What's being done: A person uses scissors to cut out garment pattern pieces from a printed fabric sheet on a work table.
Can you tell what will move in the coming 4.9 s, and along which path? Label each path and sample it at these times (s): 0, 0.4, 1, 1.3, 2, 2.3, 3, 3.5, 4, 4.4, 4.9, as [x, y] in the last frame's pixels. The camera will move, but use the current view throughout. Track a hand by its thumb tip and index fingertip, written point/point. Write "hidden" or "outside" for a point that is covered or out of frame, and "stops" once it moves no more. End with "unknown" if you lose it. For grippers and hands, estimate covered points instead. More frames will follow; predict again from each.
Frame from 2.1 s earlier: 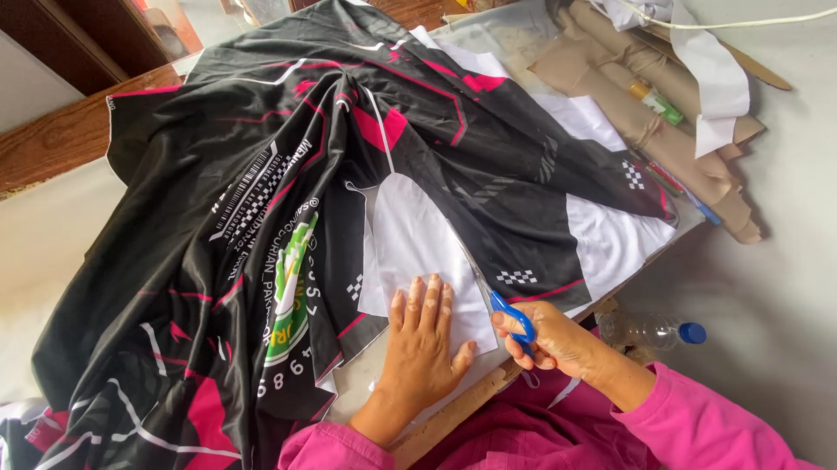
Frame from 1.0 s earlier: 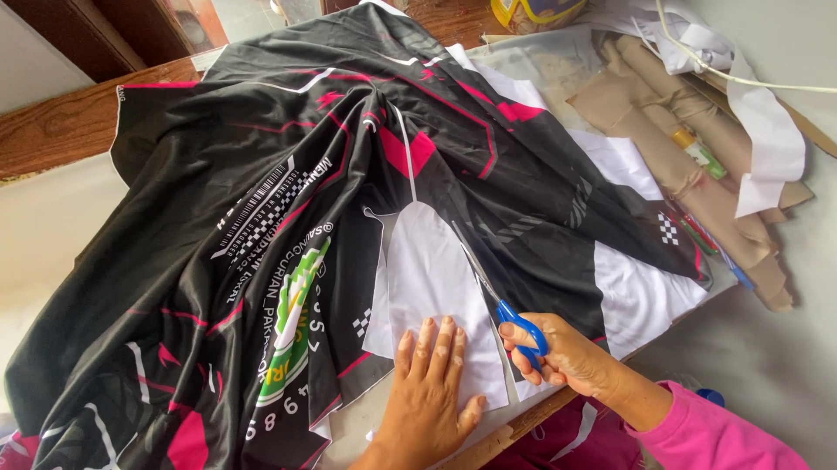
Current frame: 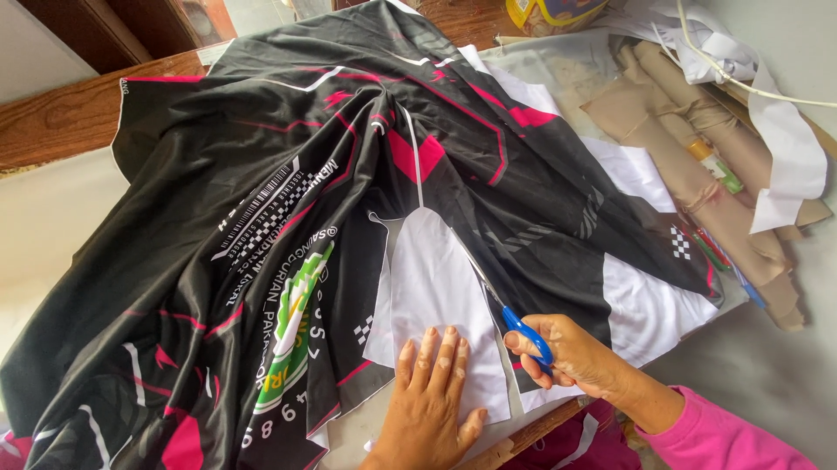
blue-handled scissors: [505, 311] [513, 314] [506, 305] [505, 298] [507, 283] [511, 275] [510, 272] [509, 264] [507, 252] [506, 247] [509, 243]
left hand: [487, 411]/[465, 345] [459, 281]/[457, 247] [466, 279]/[418, 232] stops
right hand: [506, 337]/[518, 354] [508, 337]/[528, 356] [504, 333]/[531, 346] [505, 326]/[533, 336] [511, 311]/[533, 315] [518, 305]/[540, 306] [516, 302]/[540, 299] [515, 293]/[540, 288] [515, 280]/[538, 274] [514, 275]/[537, 267] [518, 272]/[541, 262]

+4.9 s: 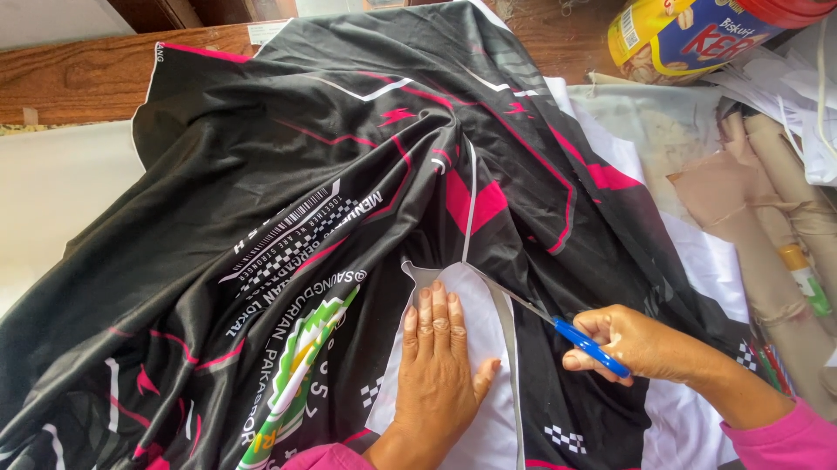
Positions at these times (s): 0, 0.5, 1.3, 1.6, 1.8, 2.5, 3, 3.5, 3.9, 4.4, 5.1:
blue-handled scissors: [557, 324] [605, 328] [543, 467] [650, 382] [664, 399] [663, 416] [599, 424] [626, 432] outside outside outside
black, pink and white printed fabric sheet: [395, 255] [395, 255] [366, 247] [406, 292] [439, 349] [437, 303] [394, 301] [403, 356] [409, 355] [394, 330] [394, 330]
white fabric offcut: [494, 401] [494, 401] [494, 401] [576, 364] [587, 378] [570, 376] [584, 373] [573, 388] [586, 413] stops
left hand: [499, 358]/[453, 295] [498, 360]/[452, 297] [202, 326]/[189, 334] outside outside [467, 309]/[482, 299] [314, 401]/[299, 417] outside outside/[508, 403] [478, 441]/[467, 381] [473, 435]/[460, 375]
right hand: [561, 362]/[591, 358] [612, 383]/[626, 373] outside/[584, 463] [681, 424]/[700, 405] [678, 447]/[698, 429] [626, 453]/[653, 453] [621, 463]/[639, 449] outside/[670, 462] outside outside outside

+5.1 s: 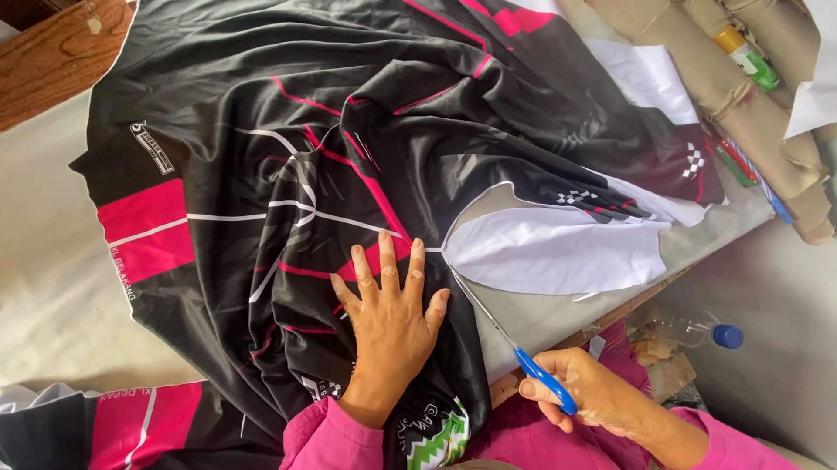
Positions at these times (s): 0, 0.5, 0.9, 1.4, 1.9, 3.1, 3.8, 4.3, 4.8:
blue-handled scissors: [518, 351] [514, 357] [506, 355] [501, 352] [491, 351] [641, 374] [595, 254] [586, 229] [592, 185]
black, pink and white printed fabric sheet: [347, 225] [347, 225] [347, 225] [347, 225] [347, 225] [376, 189] [399, 198] [337, 157] [295, 181]
white fabric offcut: [555, 252] [555, 252] [555, 252] [555, 252] [555, 252] [555, 311] [624, 390] stops
left hand: [446, 291]/[417, 242] [447, 290]/[416, 242] [447, 292]/[416, 242] [446, 293]/[417, 242] [447, 292]/[416, 242] [386, 261]/[376, 266] [420, 302]/[404, 319] [515, 58]/[508, 48] [233, 125]/[197, 112]
right hand: [518, 387]/[545, 398] [518, 397]/[534, 408] [505, 390]/[522, 405] [498, 386]/[519, 404] [484, 384]/[503, 408] [636, 390]/[643, 398] [608, 306]/[626, 284] [583, 279]/[607, 264] [588, 230]/[610, 215]

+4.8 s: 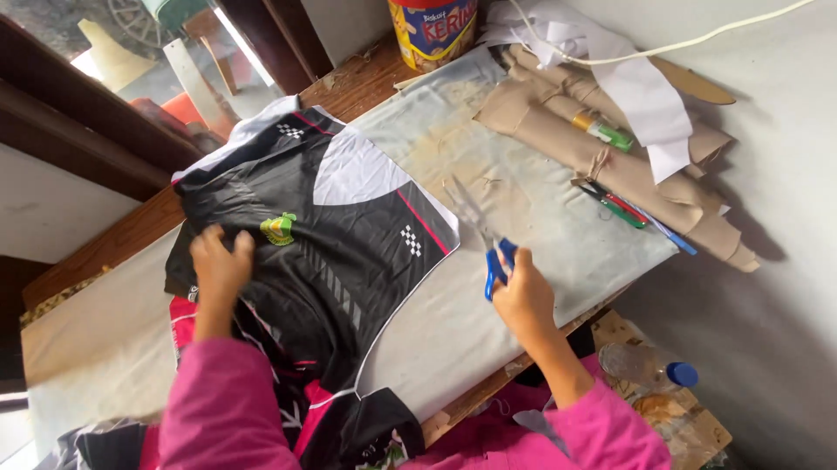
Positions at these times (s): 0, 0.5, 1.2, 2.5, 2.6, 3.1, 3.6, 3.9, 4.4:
blue-handled scissors: [489, 243] [447, 213] [483, 370] [471, 380] [471, 378] [476, 377] [480, 381] [480, 382] [477, 374]
black, pink and white printed fabric sheet: [301, 268] [303, 292] [295, 311] [286, 291] stops
left hand: [244, 236]/[222, 232] [318, 372]/[312, 350] [367, 327]/[366, 298] [407, 304]/[396, 271] [408, 303]/[396, 271] [405, 302]/[395, 270] [405, 300]/[396, 269] [418, 305]/[406, 270] [418, 303]/[406, 270]
right hand: [495, 278]/[508, 264] [470, 239]/[479, 231] [480, 400]/[479, 413] [469, 409]/[476, 424] [467, 407]/[478, 422] [474, 408]/[488, 426] [477, 414]/[492, 426] [476, 415]/[491, 427] [470, 406]/[487, 417]

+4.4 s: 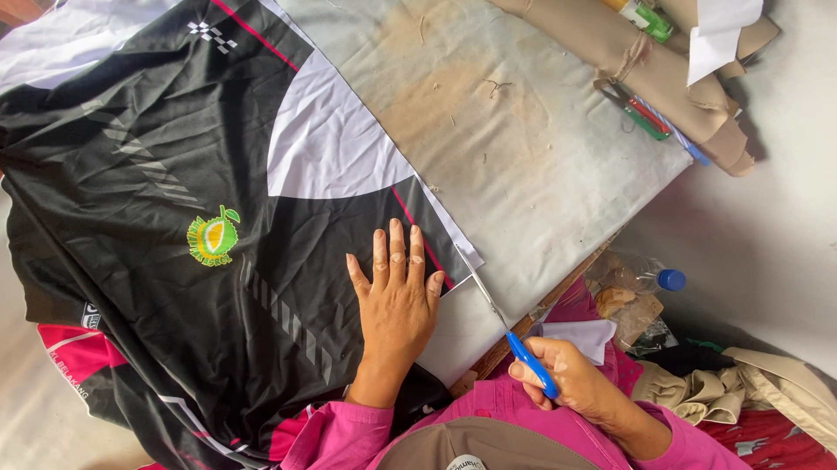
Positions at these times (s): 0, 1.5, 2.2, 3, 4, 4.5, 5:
blue-handled scissors: [509, 333] [490, 310] [482, 296] [476, 282] [469, 275] [465, 269] [459, 261]
right hand: [510, 369]/[531, 377] [482, 343]/[505, 355] [469, 329]/[499, 341] [462, 315]/[489, 327] [459, 305]/[476, 317] [452, 297]/[476, 311] [446, 288]/[467, 301]

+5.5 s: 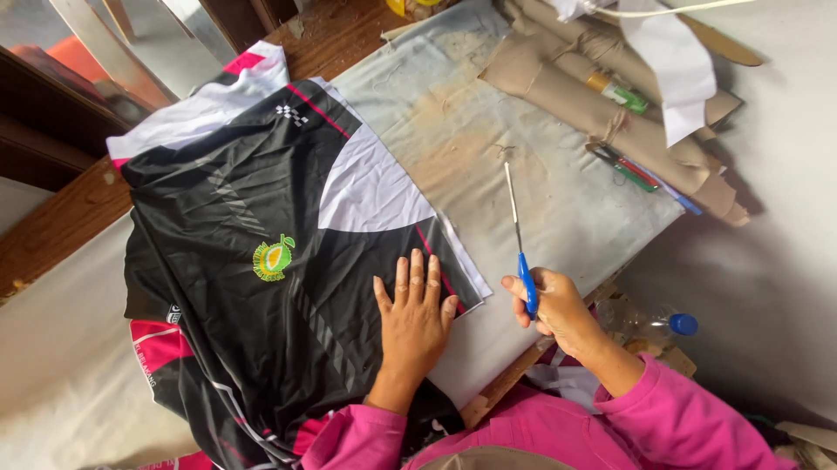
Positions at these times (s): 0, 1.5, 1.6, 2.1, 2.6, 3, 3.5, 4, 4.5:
blue-handled scissors: [521, 256] [456, 288] [442, 320] [433, 437] [532, 406] [540, 393] [539, 402] [540, 386] [513, 356]
black, pink and white printed fabric sheet: [281, 285] [281, 285] [271, 313] [283, 338] [287, 404] [282, 407] [282, 397] [281, 399] [280, 387]
left hand: [456, 298]/[435, 258] [361, 311]/[361, 298] [326, 345]/[303, 335] [251, 419]/[248, 416] [462, 398]/[447, 405] [391, 337]/[381, 330] [417, 319]/[381, 293] [419, 356]/[361, 345] [433, 376]/[380, 362]
right hand: [501, 274]/[515, 293] [476, 322]/[477, 292] [467, 314]/[463, 303] [462, 451]/[462, 434] [550, 441]/[564, 430] [560, 423]/[563, 428] [560, 434]/[564, 434] [560, 413]/[570, 419] [529, 376]/[545, 375]

